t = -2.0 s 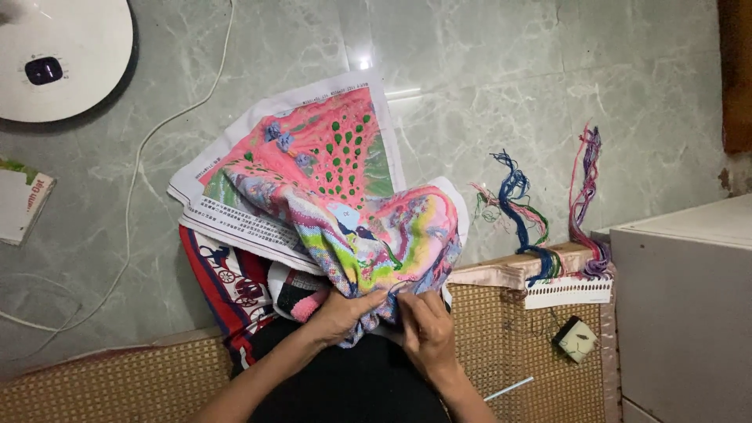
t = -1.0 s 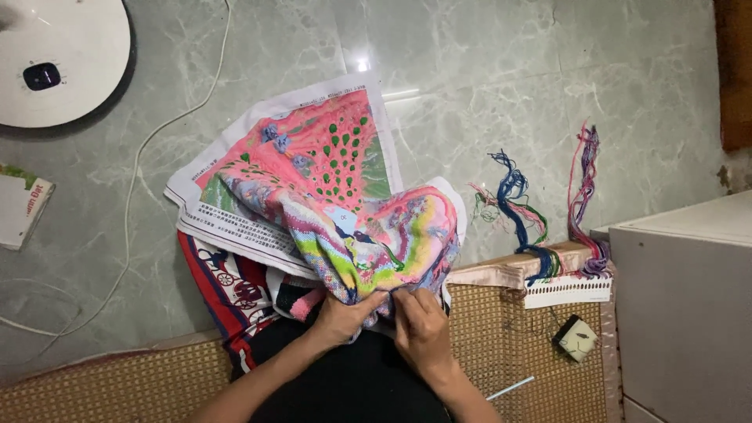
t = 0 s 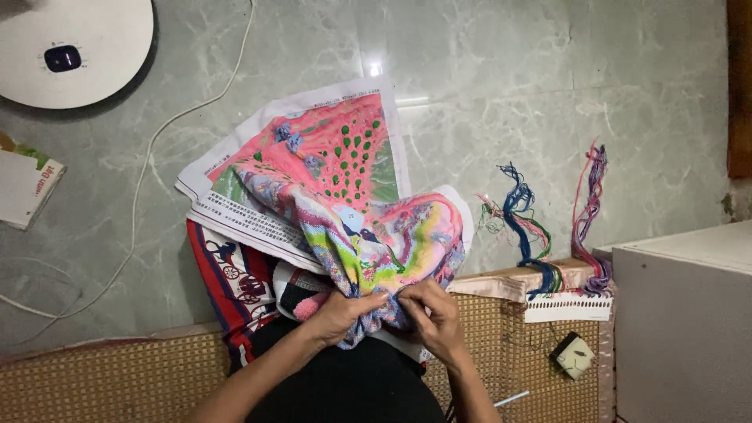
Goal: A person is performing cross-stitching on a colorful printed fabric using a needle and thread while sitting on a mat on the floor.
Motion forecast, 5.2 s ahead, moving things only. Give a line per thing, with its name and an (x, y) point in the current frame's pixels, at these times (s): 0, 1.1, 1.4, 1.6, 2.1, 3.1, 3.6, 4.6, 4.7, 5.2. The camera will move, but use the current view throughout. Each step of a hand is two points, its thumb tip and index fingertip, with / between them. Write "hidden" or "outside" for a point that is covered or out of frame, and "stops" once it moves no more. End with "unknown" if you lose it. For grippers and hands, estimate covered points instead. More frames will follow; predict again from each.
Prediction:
needle with dark blue thread: (398, 295) (400, 291) (386, 296) (385, 295) (379, 293) (467, 199) (436, 242) (395, 300) stops
right hand: (402, 303)/(397, 297) (406, 297)/(404, 291) (386, 299)/(389, 289) (382, 298)/(386, 287) (377, 290)/(385, 288) (517, 185)/(520, 183) unknown

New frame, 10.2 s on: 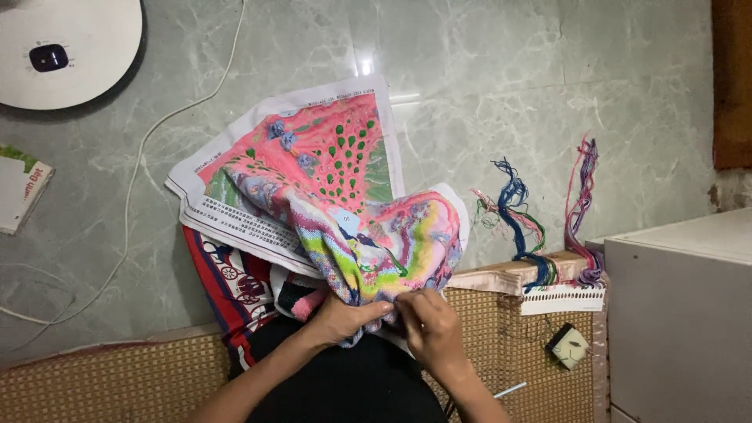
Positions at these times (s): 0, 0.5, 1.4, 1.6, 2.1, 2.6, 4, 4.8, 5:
needle with dark blue thread: (396, 300) (396, 303) (397, 298) (389, 297) (410, 246) hidden (397, 300) stops
left hand: (384, 307)/(384, 279) (381, 305)/(389, 291) (384, 305)/(391, 287) (386, 311)/(391, 291) (394, 314)/(391, 293) (386, 316)/(394, 285) (383, 309)/(390, 281) (383, 306)/(386, 293) (384, 306)/(385, 290)
right hand: (403, 305)/(401, 298) (401, 307)/(396, 302) (400, 301)/(398, 300) (394, 302)/(393, 292) (427, 219)/(421, 231) (719, 130)/(724, 129) (409, 311)/(397, 299) (392, 309)/(397, 292) (380, 314)/(397, 290)

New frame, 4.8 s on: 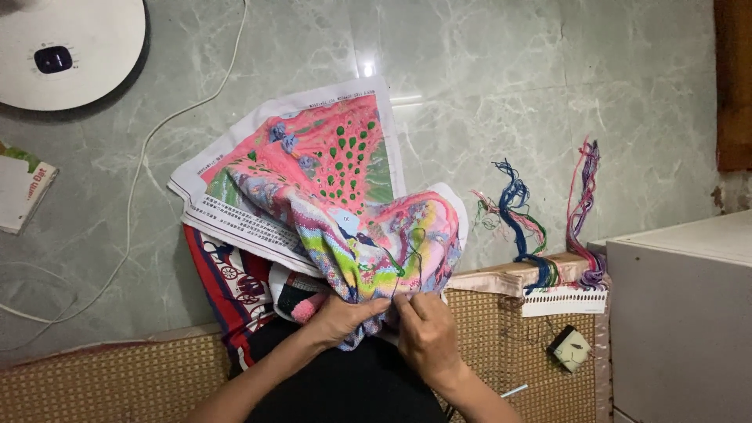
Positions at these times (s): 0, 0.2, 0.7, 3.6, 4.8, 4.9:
needle with dark blue thread: (394, 296) (394, 295) (395, 294) (428, 301) (395, 291) (395, 290)
right hand: (391, 310)/(396, 292) (379, 315)/(396, 291) (401, 300)/(395, 296) (441, 318)/(436, 305) (402, 303)/(398, 290) (401, 303)/(398, 288)

